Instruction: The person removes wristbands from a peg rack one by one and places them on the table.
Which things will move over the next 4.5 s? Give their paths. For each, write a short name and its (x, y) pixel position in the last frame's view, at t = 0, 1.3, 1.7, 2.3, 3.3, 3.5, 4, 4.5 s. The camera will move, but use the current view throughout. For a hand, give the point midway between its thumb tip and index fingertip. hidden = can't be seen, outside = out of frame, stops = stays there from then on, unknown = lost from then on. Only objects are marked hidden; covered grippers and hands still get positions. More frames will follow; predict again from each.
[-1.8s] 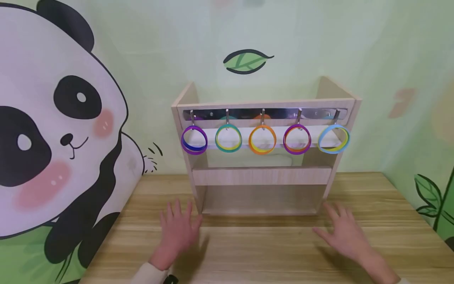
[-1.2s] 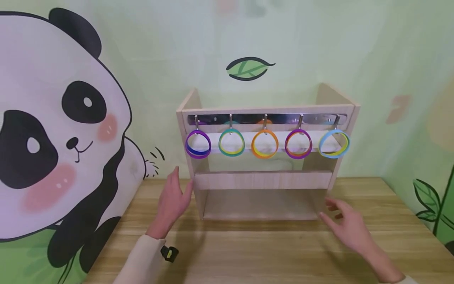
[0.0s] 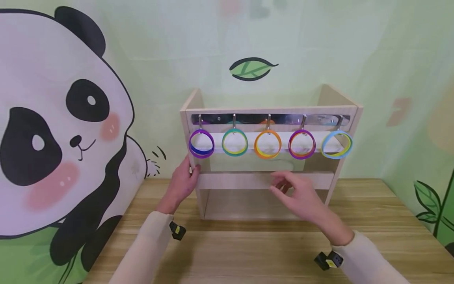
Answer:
right hand: (265, 181) (216, 149) (208, 139) (204, 138) (203, 134) stops

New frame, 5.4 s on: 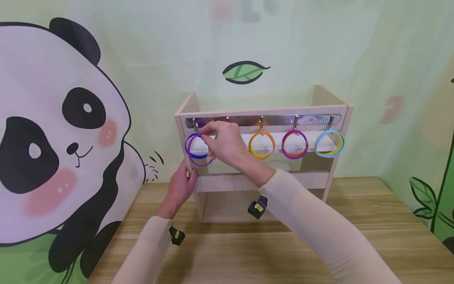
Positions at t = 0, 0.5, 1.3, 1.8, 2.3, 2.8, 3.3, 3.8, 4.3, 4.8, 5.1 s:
purple wristband: (201, 151) (214, 162) (239, 203) (243, 233) (239, 241) (234, 244) (233, 243) stops
right hand: (200, 136) (210, 146) (234, 187) (237, 214) (237, 223) (232, 226) (230, 226) (231, 224) (230, 212) (223, 192) (218, 177)

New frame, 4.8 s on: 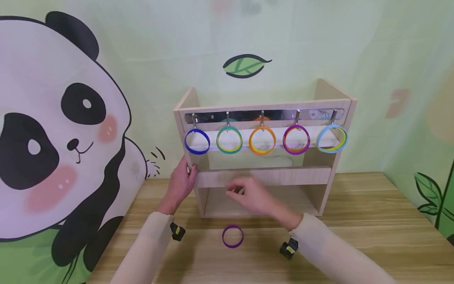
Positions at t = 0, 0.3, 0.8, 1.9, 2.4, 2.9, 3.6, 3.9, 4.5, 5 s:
dark blue wristband: (197, 142) (197, 142) (197, 142) (197, 142) (198, 141) (195, 141) (197, 144) (197, 144) (199, 144) (209, 161)
right hand: (224, 189) (219, 174) (212, 156) (205, 142) (202, 136) (200, 137) (201, 139) (202, 139) (202, 135) (207, 145)

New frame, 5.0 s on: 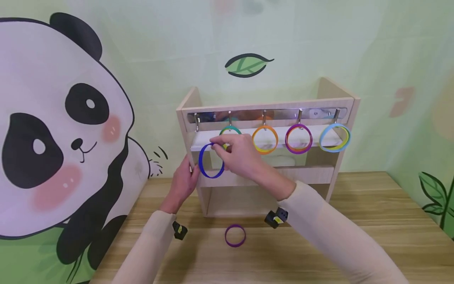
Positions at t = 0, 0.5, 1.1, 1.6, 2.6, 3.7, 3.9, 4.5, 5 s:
dark blue wristband: (211, 160) (236, 184) (250, 209) (260, 217) (264, 232) (258, 232) stops
right hand: (209, 145) (228, 169) (243, 193) (251, 199) (258, 215) (251, 217) (251, 216) (252, 212) (249, 192)

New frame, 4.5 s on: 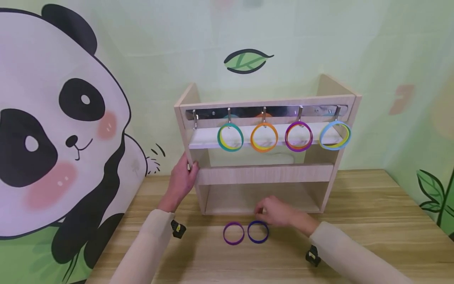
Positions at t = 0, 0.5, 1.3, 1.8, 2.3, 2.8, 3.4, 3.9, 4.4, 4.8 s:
right hand: (250, 210) (248, 190) (246, 154) (240, 140) (237, 136) (232, 133) (233, 129) (232, 128) stops

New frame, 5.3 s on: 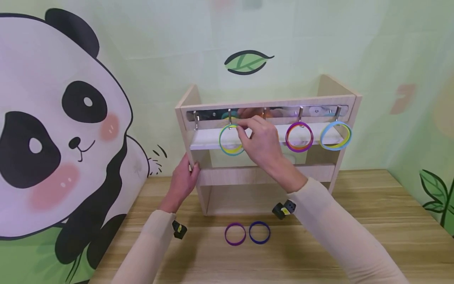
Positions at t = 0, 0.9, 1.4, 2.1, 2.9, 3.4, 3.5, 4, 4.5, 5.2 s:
teal wristband: (232, 140) (238, 148) (255, 173) (269, 202) (282, 226) (285, 228) stops
right hand: (233, 127) (239, 135) (253, 158) (267, 187) (276, 210) (278, 213) (278, 213) (275, 214) (273, 208) (264, 200)

